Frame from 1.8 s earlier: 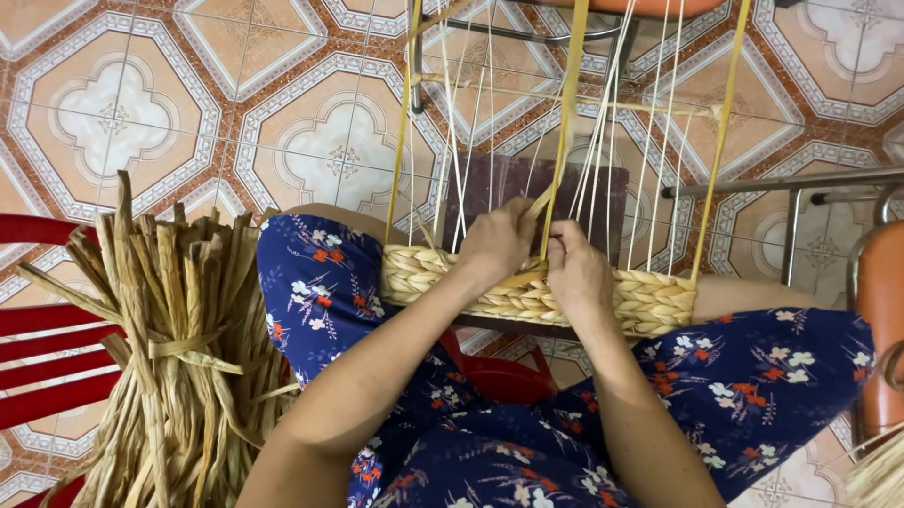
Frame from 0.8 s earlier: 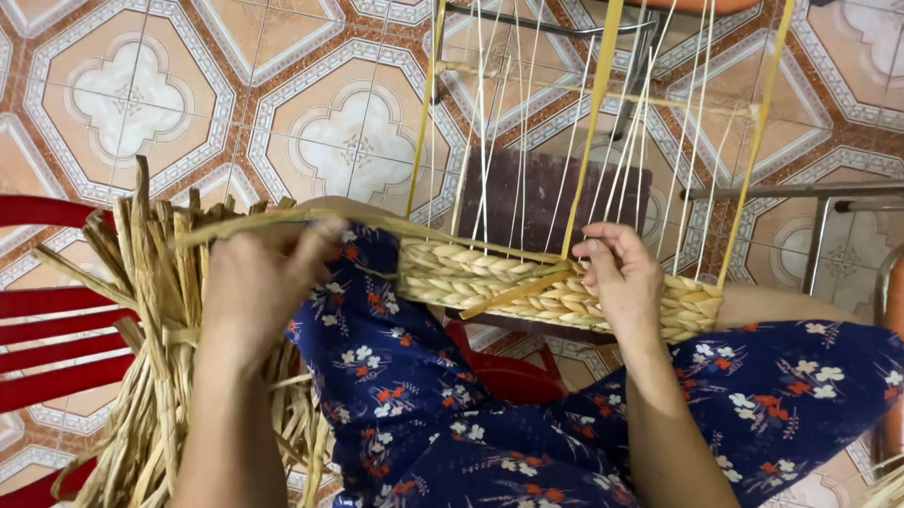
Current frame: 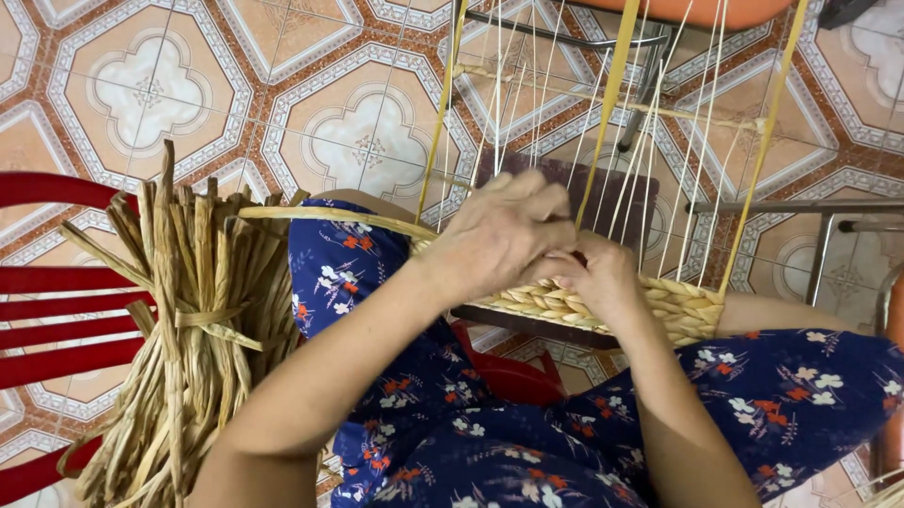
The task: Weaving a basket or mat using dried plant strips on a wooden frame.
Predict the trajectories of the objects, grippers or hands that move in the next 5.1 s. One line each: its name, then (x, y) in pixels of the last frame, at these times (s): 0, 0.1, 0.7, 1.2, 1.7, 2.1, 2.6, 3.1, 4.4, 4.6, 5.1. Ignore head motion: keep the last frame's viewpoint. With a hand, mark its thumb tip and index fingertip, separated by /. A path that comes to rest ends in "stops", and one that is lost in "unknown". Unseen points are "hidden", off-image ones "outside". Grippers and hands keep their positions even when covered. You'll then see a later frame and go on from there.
long dried plant strip: (381, 222) (379, 219) (392, 288) (381, 288) (408, 176) (516, 145) (416, 205) (427, 216) (410, 213) (407, 203) (377, 257)
short dried plant strip: (459, 183) (491, 172) (585, 207) hidden hidden hidden hidden hidden hidden (500, 239) (462, 253)
left hand: (573, 269)/(565, 244) (578, 261)/(568, 245) (572, 249)/(591, 238) (533, 292)/(539, 250) (556, 249)/(528, 225) (550, 191)/(551, 199) (514, 243)/(492, 205) (526, 277)/(501, 245) (514, 225)/(507, 210) (484, 245)/(465, 237) (428, 325)/(401, 297)
right hand: (549, 259)/(558, 255) (560, 253)/(561, 248) (563, 249)/(555, 244) (562, 243)/(561, 229) (547, 248)/(542, 252) (561, 234)/(553, 233) (539, 243)/(535, 233) (543, 235)/(546, 216) (530, 245)/(515, 240) (527, 240)/(524, 233) (524, 246)/(523, 235)

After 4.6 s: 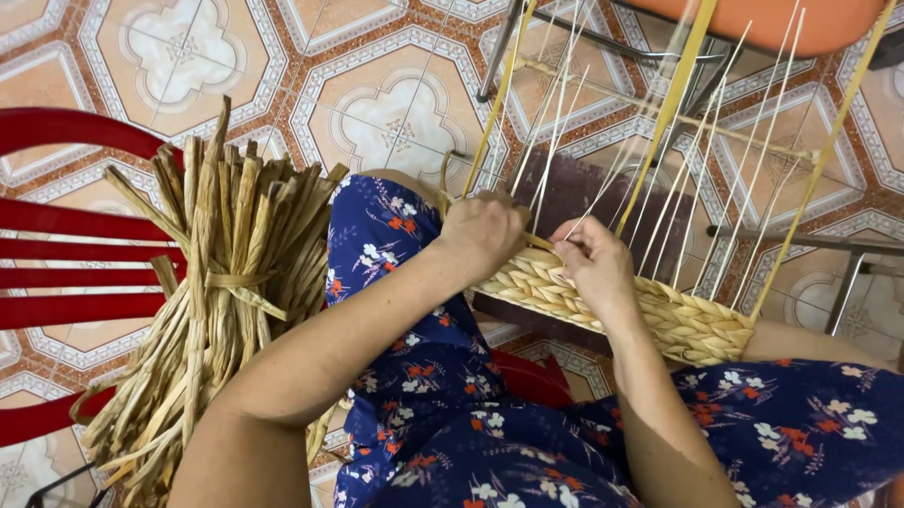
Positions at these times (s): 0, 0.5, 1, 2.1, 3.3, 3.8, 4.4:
tied bundle of dried strips: (229, 289) (229, 289) (229, 289) (218, 296) (246, 307) (295, 309) (292, 309)
loose bundle of dried strips: hidden hidden hidden hidden hidden (215, 433) (235, 379)
long dried plant strip: (446, 195) (417, 245) (298, 246) stops
left hand: (518, 248)/(498, 237) (459, 320)/(433, 290) (333, 319)/(302, 293) (282, 298)/(231, 272) (253, 313)/(242, 288) (228, 292)/(244, 276) (294, 279)/(267, 271)
right hand: (560, 247)/(556, 240) (556, 254)/(555, 242) (560, 249)/(563, 236) (566, 250)/(570, 236) (409, 345)/(393, 308) (336, 354)/(348, 256) (337, 347)/(345, 261)

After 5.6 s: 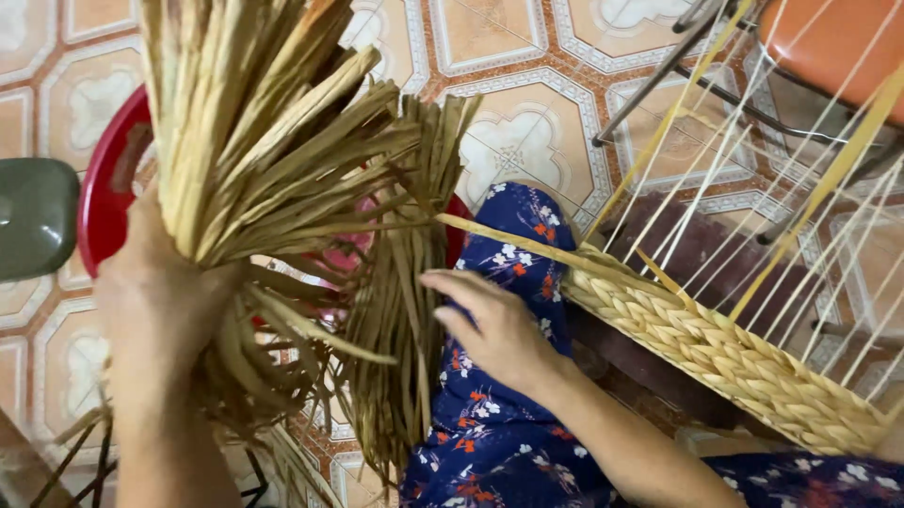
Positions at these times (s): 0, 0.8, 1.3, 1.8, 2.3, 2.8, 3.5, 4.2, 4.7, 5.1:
loose bundle of dried strips: (219, 226) (350, 258) (415, 218) stops
long dried plant strip: (516, 241) (516, 241) (516, 241) (516, 241) (516, 241) (516, 241) (502, 231) (627, 140) (645, 135) (539, 179)
pale dried plant strip: hidden hidden hidden hidden (487, 226) (492, 227) (492, 223) (530, 192) stops
left hand: (239, 247)/(163, 185) (361, 241)/(294, 166) (364, 111)/(354, 108) unknown
right hand: (438, 312)/(427, 276) (711, 308)/(715, 286) (710, 299)/(709, 279) (711, 284)/(709, 268) (698, 299)/(698, 294) (699, 312)/(698, 310) (711, 274)/(703, 268) (670, 276)/(667, 274) (668, 271)/(667, 263) (660, 274)/(659, 268)

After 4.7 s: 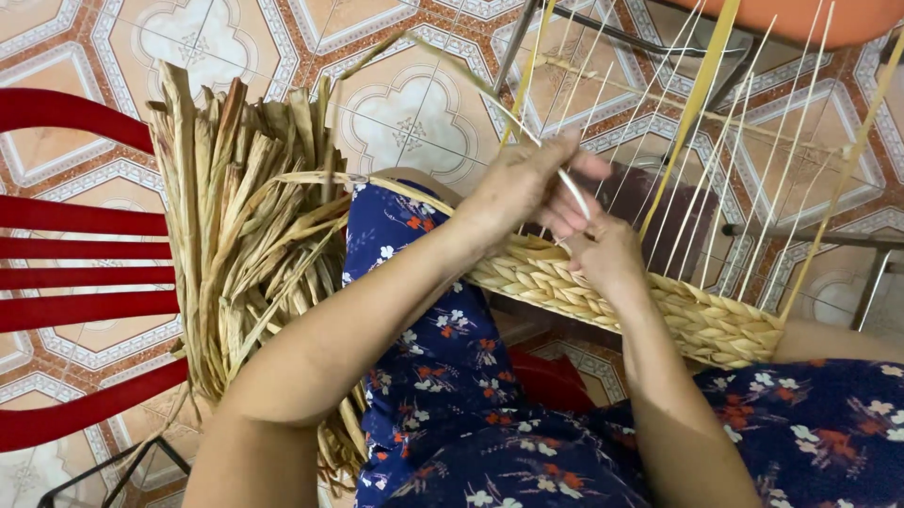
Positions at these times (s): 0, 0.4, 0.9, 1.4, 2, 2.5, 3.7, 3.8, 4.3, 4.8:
long dried plant strip: (501, 110) (422, 171) (420, 174) (420, 174) (420, 174) (420, 174) (420, 174) (431, 177) (484, 192) (552, 127)
pale dried plant strip: (403, 189) (403, 189) (405, 189) (417, 170) (477, 140) (459, 82) (410, 152) (402, 132) (469, 208) (469, 208)
left hand: (570, 135)/(592, 180) (526, 243)/(511, 212) (512, 257)/(521, 229) (559, 244)/(563, 205) (556, 199)/(544, 219) (590, 101)/(623, 100) (506, 217)/(499, 207) (513, 226)/(519, 195) (473, 198)/(467, 170) (549, 184)/(547, 201)
right hand: (567, 234)/(566, 225) (560, 238)/(559, 232) (582, 224)/(574, 218) (537, 238)/(544, 237) (562, 229)/(558, 234) (542, 228)/(539, 210) (553, 213)/(553, 216) (553, 215)/(555, 217) (522, 238)/(520, 228) (550, 223)/(548, 217)

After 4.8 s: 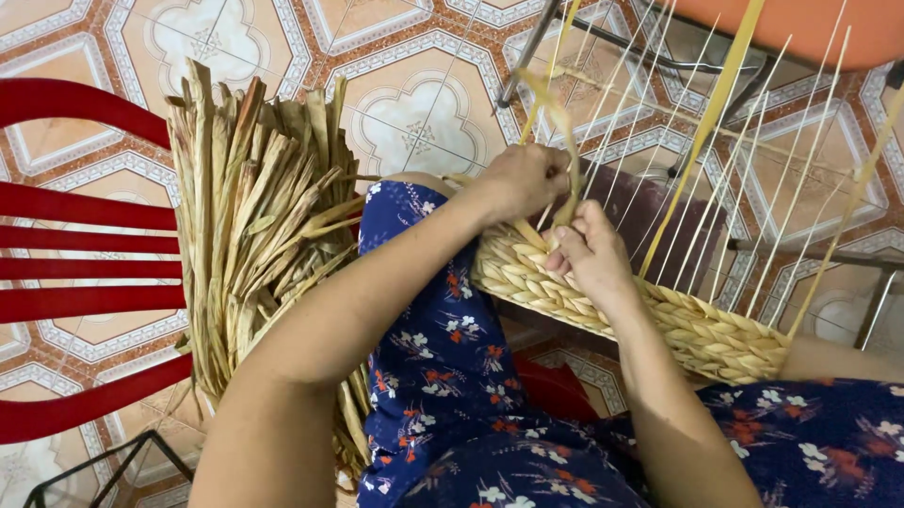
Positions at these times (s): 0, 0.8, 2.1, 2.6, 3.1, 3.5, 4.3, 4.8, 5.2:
long dried plant strip: (565, 134) (424, 127) hidden hidden hidden hidden (413, 163) (519, 149) (536, 125)
pale dried plant strip: (523, 229) (410, 175) (465, 95) (526, 146) (412, 129) (445, 164) (441, 166) (457, 188) (480, 218)
left hand: (562, 191)/(559, 207) (496, 229)/(492, 199) (526, 206)/(510, 180) (527, 170)/(522, 181) (545, 174)/(574, 160) (504, 230)/(491, 204) (494, 238)/(471, 219) (508, 236)/(487, 206) (508, 190)/(507, 165)
right hand: (561, 229)/(560, 224) (543, 225)/(542, 220) (528, 222)/(527, 226) (539, 217)/(536, 220) (515, 225)/(519, 234) (521, 232)/(517, 218) (533, 217)/(525, 207) (522, 216)/(517, 206) (514, 220)/(514, 211)

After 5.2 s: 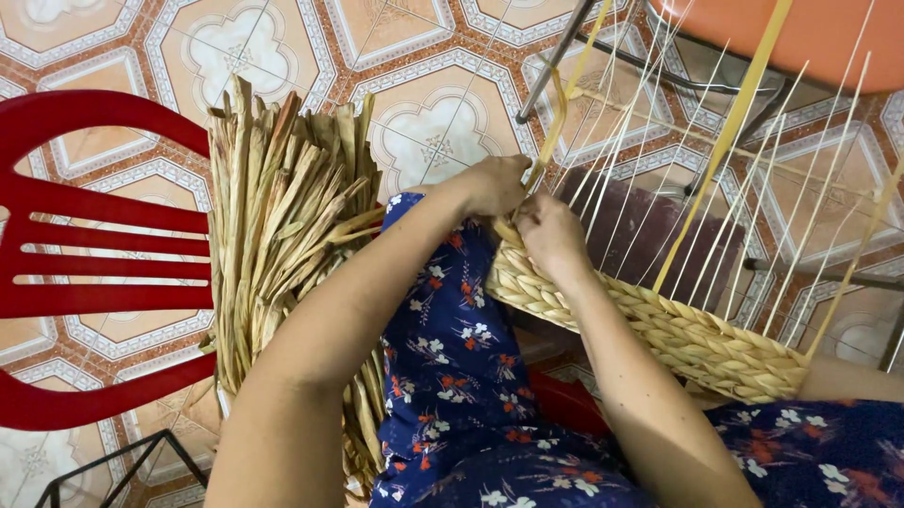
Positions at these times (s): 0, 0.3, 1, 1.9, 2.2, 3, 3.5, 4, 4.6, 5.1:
weaving frame with braided panel: (665, 271) (661, 269) (654, 239) (698, 270) (691, 276) (689, 280) (685, 291) (691, 296) (683, 297) (679, 298)
long dried plant strip: (554, 127) (530, 157) (475, 113) (451, 218) (451, 218) (439, 146) (431, 102) (485, 141) (487, 218) hidden
pale dried plant strip: (506, 233) (506, 233) (506, 233) (481, 254) (466, 231) (457, 229) (454, 208) (533, 216) (568, 218) (642, 290)
left hand: (522, 191)/(521, 166) (511, 195)/(494, 182) (419, 130)/(433, 136) (502, 278)/(510, 266) (512, 264)/(512, 267) (503, 251)/(492, 265) (485, 249)/(493, 255) (506, 240)/(527, 237) (514, 255)/(523, 243) (518, 279)/(518, 259)
right hand: (526, 222)/(527, 213) (518, 227)/(517, 222) (672, 240)/(680, 220) (693, 250)/(710, 227) (687, 260)/(706, 236) (492, 225)/(505, 231) (492, 235)/(491, 224) (562, 237)/(550, 213) (543, 244)/(544, 222) (570, 339)/(569, 334)

